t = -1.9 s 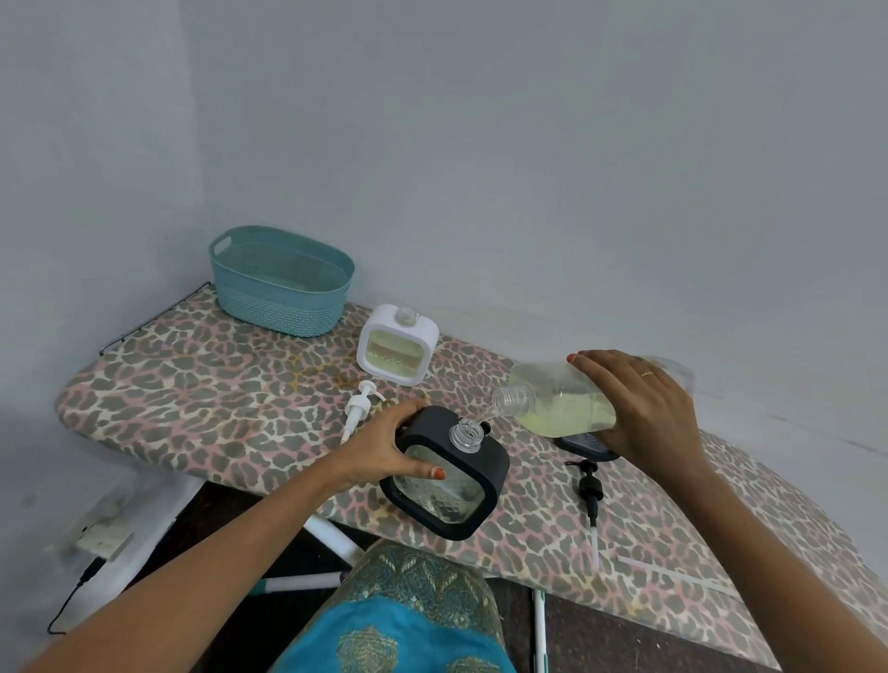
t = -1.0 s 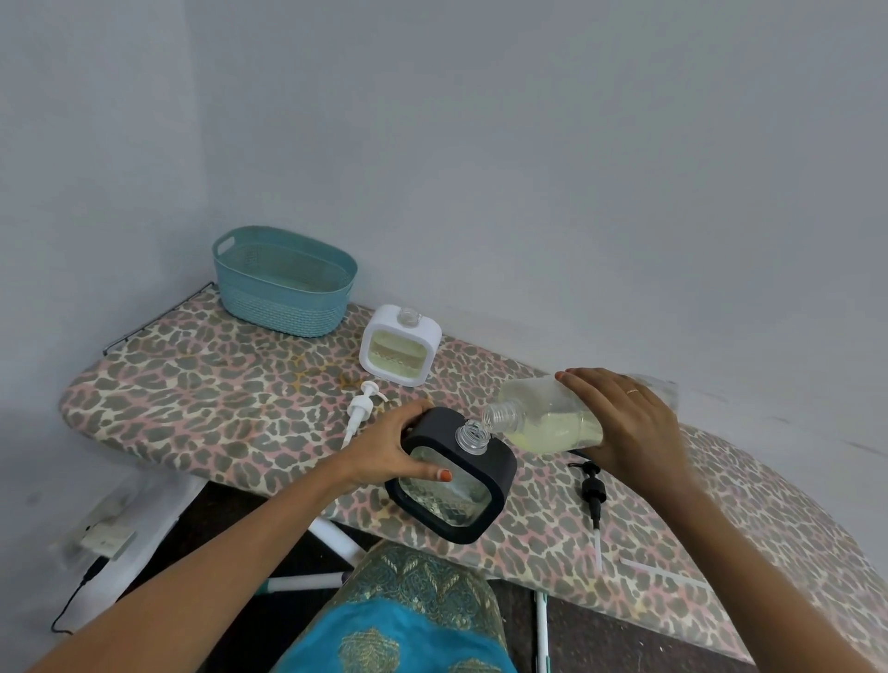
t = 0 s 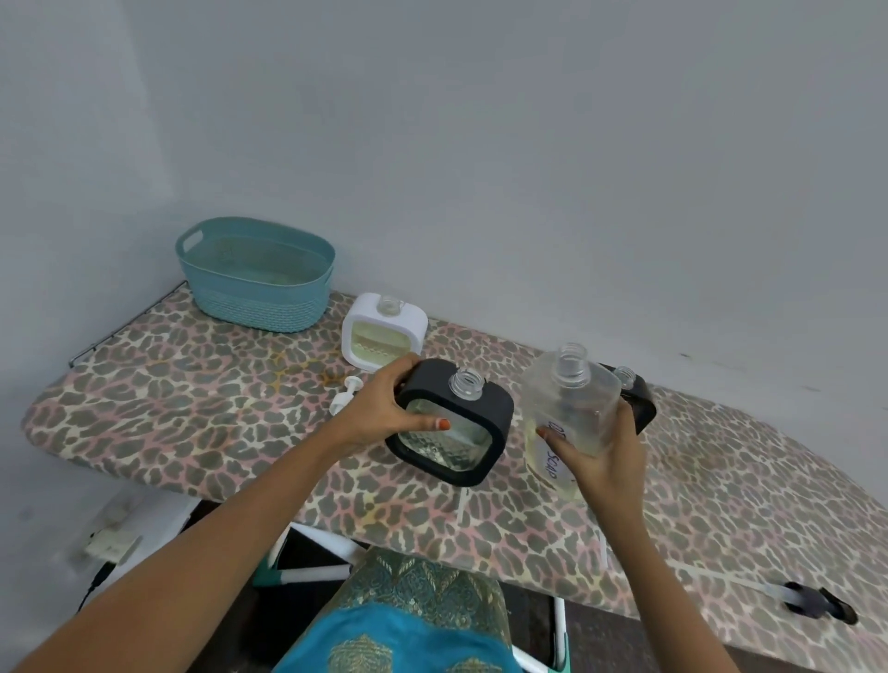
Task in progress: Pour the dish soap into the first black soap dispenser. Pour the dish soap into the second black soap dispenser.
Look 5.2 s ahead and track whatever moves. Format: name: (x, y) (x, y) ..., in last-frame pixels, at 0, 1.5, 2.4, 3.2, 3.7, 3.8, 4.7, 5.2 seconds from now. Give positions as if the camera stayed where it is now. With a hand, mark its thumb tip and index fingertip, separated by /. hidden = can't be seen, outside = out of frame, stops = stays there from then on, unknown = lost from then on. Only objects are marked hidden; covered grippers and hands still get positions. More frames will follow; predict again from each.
clear dish soap bottle: (566, 419) (574, 444) (577, 446) (576, 446) (574, 446) (574, 446) (571, 443) (552, 391)
black soap dispenser: (450, 423) (495, 371) stops
black soap dispenser: (627, 400) (627, 400) (627, 400) (636, 385) (641, 377) (641, 357) (439, 401) (413, 444)
left hand: (446, 421)/(441, 375) (490, 377)/(483, 337) (526, 339)/(520, 303) unknown
right hand: (541, 429)/(583, 387) (546, 447)/(593, 423) (548, 445)/(598, 422) unknown

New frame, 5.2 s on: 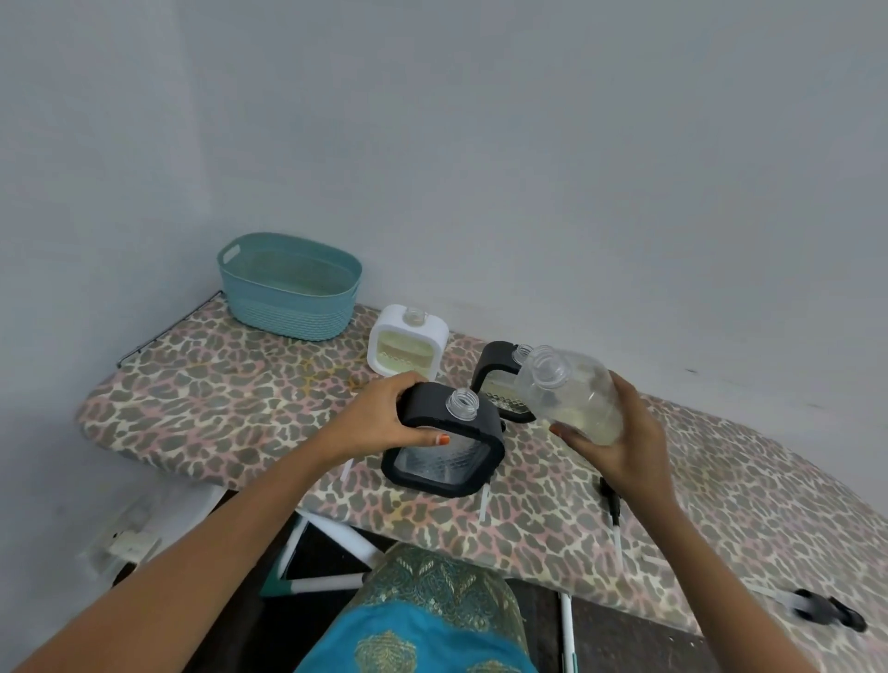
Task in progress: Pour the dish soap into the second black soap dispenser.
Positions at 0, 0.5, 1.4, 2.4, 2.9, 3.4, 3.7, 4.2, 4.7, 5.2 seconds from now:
clear dish soap bottle: (572, 394) (551, 414) (577, 408) (587, 401) (590, 397) (593, 394) (597, 392) (600, 392) (605, 389) (606, 386)
black soap dispenser: (444, 440) (438, 462) (447, 471) stops
left hand: (449, 437)/(442, 395) (449, 455)/(444, 419) (458, 461)/(444, 428) stops
right hand: (553, 428)/(589, 371) (551, 443)/(563, 378) (561, 429)/(563, 373) (573, 420)/(574, 367) (576, 418)/(576, 363) (578, 413)/(581, 360) (583, 411)/(584, 358) (589, 412)/(587, 357) (592, 410)/(589, 355) (591, 404)/(589, 350)

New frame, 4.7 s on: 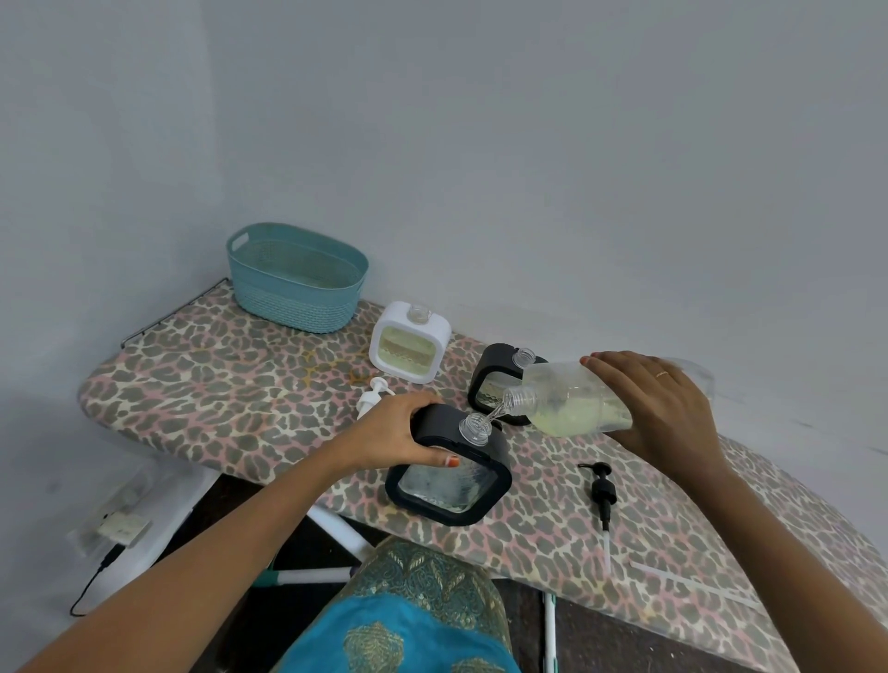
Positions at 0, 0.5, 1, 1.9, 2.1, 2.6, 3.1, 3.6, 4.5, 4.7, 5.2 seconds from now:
clear dish soap bottle: (604, 395) (605, 392) (605, 391) (610, 388) (612, 387) (615, 384) stops
right hand: (589, 415)/(590, 361) (589, 409)/(590, 357) (589, 407)/(592, 356) (598, 405)/(598, 352) (598, 405)/(598, 351) (603, 403)/(598, 348) stops

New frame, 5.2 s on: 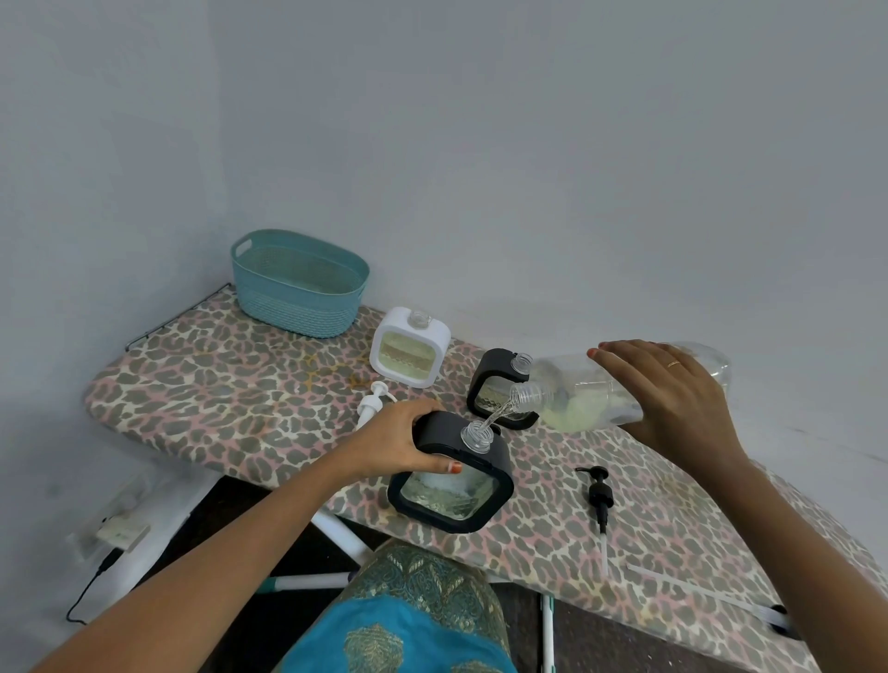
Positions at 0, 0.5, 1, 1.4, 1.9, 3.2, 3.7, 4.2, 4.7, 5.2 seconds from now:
right hand: (604, 407)/(599, 352) (608, 408)/(599, 352) (610, 409)/(599, 353) (611, 407)/(600, 353) (615, 410)/(604, 352) (620, 398)/(599, 351) (618, 403)/(596, 350) (623, 399)/(592, 349) (624, 387)/(589, 346) (630, 376)/(585, 344)

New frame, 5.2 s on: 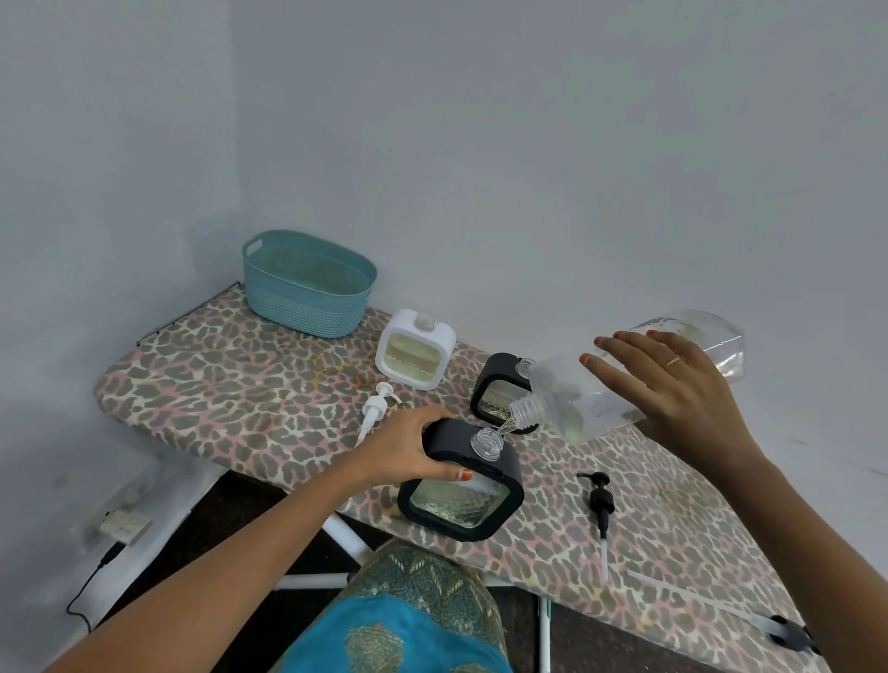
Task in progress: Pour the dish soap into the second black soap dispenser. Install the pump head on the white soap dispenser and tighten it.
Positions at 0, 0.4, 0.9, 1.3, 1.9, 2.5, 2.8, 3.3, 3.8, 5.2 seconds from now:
clear dish soap bottle: (624, 377) (624, 375) (620, 381) (602, 420) (629, 423) (725, 475) (740, 483) (724, 474) (718, 473) (679, 477)
black soap dispenser: (461, 479) (461, 479) (463, 480) (466, 482) (537, 465) (640, 429) (629, 424) (613, 432) stops
left hand: (470, 471)/(463, 434) (469, 472)/(461, 435) (472, 471)/(462, 434) (476, 473)/(466, 436) (538, 456)/(545, 412) (641, 422)/(630, 391) (631, 424)/(617, 392) (611, 432)/(600, 400) (609, 435)/(604, 400) (470, 397)/(465, 359)
right hand: (634, 383)/(590, 350) (631, 379)/(584, 349) (627, 391)/(585, 354) (588, 439)/(578, 388) (620, 460)/(658, 401) (704, 470)/(756, 454) (723, 469)/(768, 461) (714, 459)/(755, 459) (708, 461)/(736, 458) (516, 426)/(546, 403)

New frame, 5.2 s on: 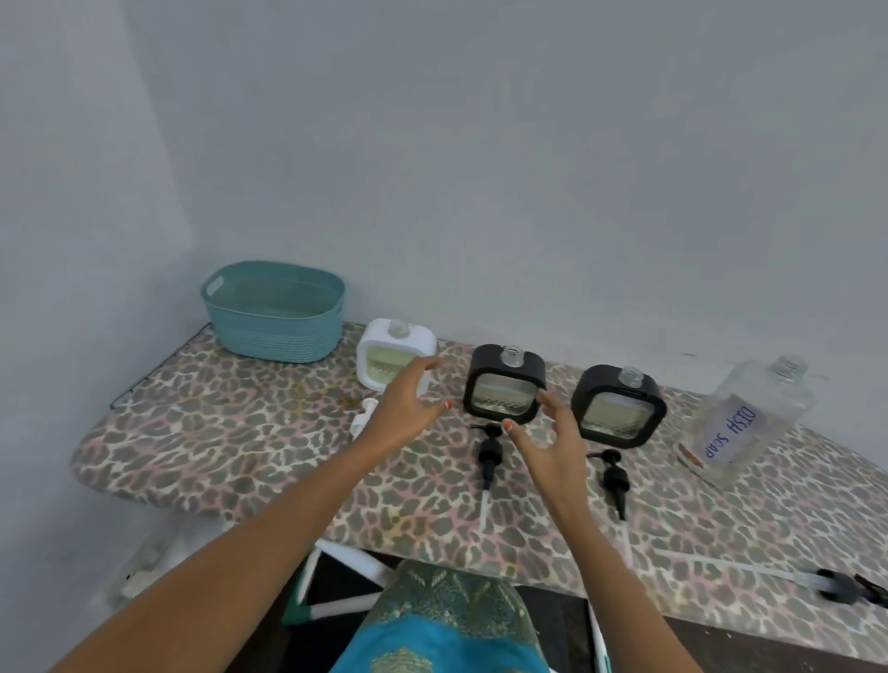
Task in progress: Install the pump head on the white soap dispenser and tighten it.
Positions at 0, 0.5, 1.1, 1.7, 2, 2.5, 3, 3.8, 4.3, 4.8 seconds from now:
white pump head: (362, 420) (362, 420) (361, 424) (406, 312) (423, 245) (401, 309) (398, 320) stops
left hand: (453, 398)/(442, 359) (372, 348)/(352, 311) (392, 344)/(390, 318) (393, 347)/(389, 319) stops
right hand: (506, 419)/(535, 389) (370, 406)/(397, 388) (343, 416)/(361, 427) (393, 305)/(415, 300) (410, 240)/(433, 232) (390, 316)/(404, 301) (382, 331)/(404, 315) (380, 333)/(408, 317) (393, 330)/(399, 314) (388, 331)/(393, 309)

